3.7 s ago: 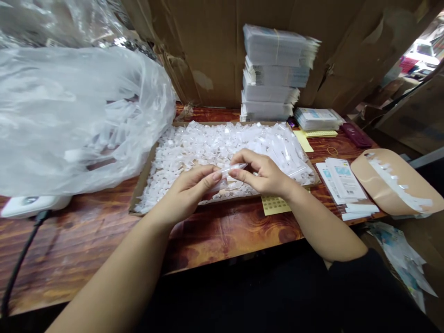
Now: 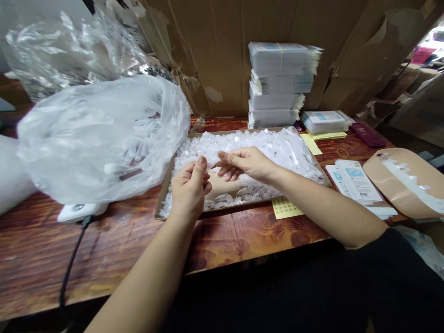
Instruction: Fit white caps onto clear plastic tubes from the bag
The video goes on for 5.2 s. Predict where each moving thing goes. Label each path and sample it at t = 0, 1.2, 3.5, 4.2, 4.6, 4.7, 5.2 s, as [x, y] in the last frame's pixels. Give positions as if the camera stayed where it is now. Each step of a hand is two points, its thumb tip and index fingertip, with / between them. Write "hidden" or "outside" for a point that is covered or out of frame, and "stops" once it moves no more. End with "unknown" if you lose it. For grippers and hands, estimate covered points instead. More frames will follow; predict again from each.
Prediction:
clear plastic tube: [210, 166] [219, 174] hidden hidden hidden hidden hidden
clear plastic tube: hidden hidden hidden [216, 161] [241, 169] [239, 175] [222, 170]
clear plastic tube: hidden hidden hidden [194, 207] [219, 212] [216, 218] [210, 212]
clear plastic tube: hidden hidden hidden [189, 164] [211, 180] [207, 189] [205, 186]
right hand: [210, 156]/[219, 168] [216, 171]/[233, 181] [198, 188]/[197, 190] [238, 144]/[239, 144] [247, 161]/[247, 161] [244, 163]/[246, 164] [223, 163]/[228, 167]

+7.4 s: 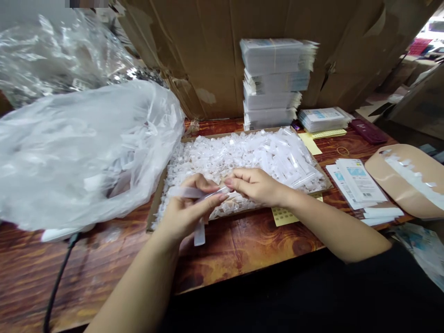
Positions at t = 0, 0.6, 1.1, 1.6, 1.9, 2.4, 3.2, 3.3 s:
clear plastic tube: [222, 191] [282, 135] hidden hidden hidden hidden hidden hidden
clear plastic tube: [200, 233] [182, 217] [185, 217] [189, 220] hidden hidden [211, 169] [217, 173]
clear plastic tube: [187, 192] [162, 178] [163, 182] [154, 181] [148, 180] [139, 179] [177, 186] [183, 187]
left hand: [228, 197]/[209, 201] [198, 167]/[198, 178] [186, 157]/[191, 180] [188, 160]/[196, 183] [196, 164]/[200, 180] [151, 152]/[165, 159] [211, 181]/[208, 176] [216, 184]/[214, 177]
right hand: [221, 184]/[232, 192] [281, 136]/[281, 134] [189, 212]/[191, 217] [188, 222]/[189, 224] [196, 197]/[201, 204] [207, 183]/[204, 189] [220, 149]/[230, 146] [218, 156]/[226, 153]

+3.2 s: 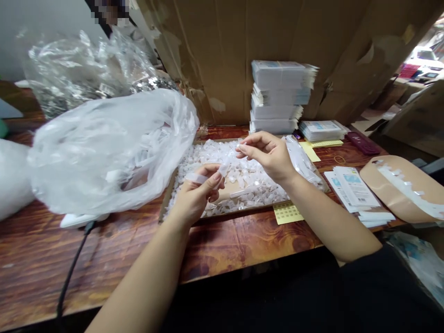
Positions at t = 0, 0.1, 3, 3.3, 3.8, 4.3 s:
clear plastic tube: [225, 166] [230, 169] [231, 175] [235, 179] [235, 183] [233, 182]
clear plastic tube: [196, 178] [201, 180] [203, 182] [208, 184] stops
left hand: [226, 175]/[221, 172] [230, 178]/[226, 174] [234, 181]/[227, 178] [236, 185]/[230, 183] stops
right hand: [236, 148]/[243, 147] [234, 154]/[239, 153] [240, 172]/[245, 162] [241, 176]/[244, 175] [242, 182]/[242, 181] [239, 171]/[247, 178]

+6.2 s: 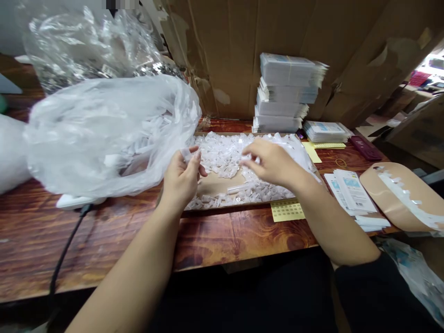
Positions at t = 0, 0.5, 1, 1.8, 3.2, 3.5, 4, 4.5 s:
clear plastic tube: [187, 154] [186, 147] [172, 160] [208, 161] [227, 166] [229, 168] [227, 174] [229, 175]
left hand: [202, 153]/[198, 150] [189, 146]/[201, 157] [166, 141]/[183, 151] [202, 153]/[210, 162] [224, 169]/[229, 176] [226, 172]/[230, 182] [229, 174]/[230, 184] [225, 176]/[226, 187]
right hand: [245, 160]/[242, 160] [234, 177]/[231, 180] [209, 172]/[204, 170] [215, 158]/[220, 159] [255, 145]/[253, 140] [234, 157]/[238, 147] [227, 169]/[229, 161] [229, 169]/[238, 178]

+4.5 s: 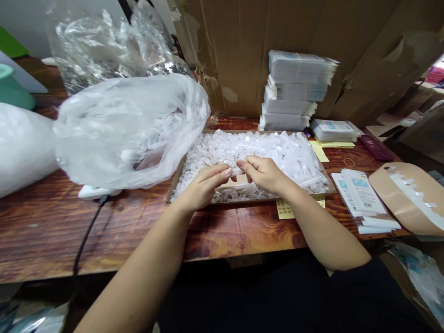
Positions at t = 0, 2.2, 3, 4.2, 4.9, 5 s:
right hand: [236, 165]/[244, 174] [222, 173]/[220, 177] [258, 170]/[248, 172] [245, 190]/[239, 187] [240, 187]/[235, 188] [240, 185]/[236, 188]

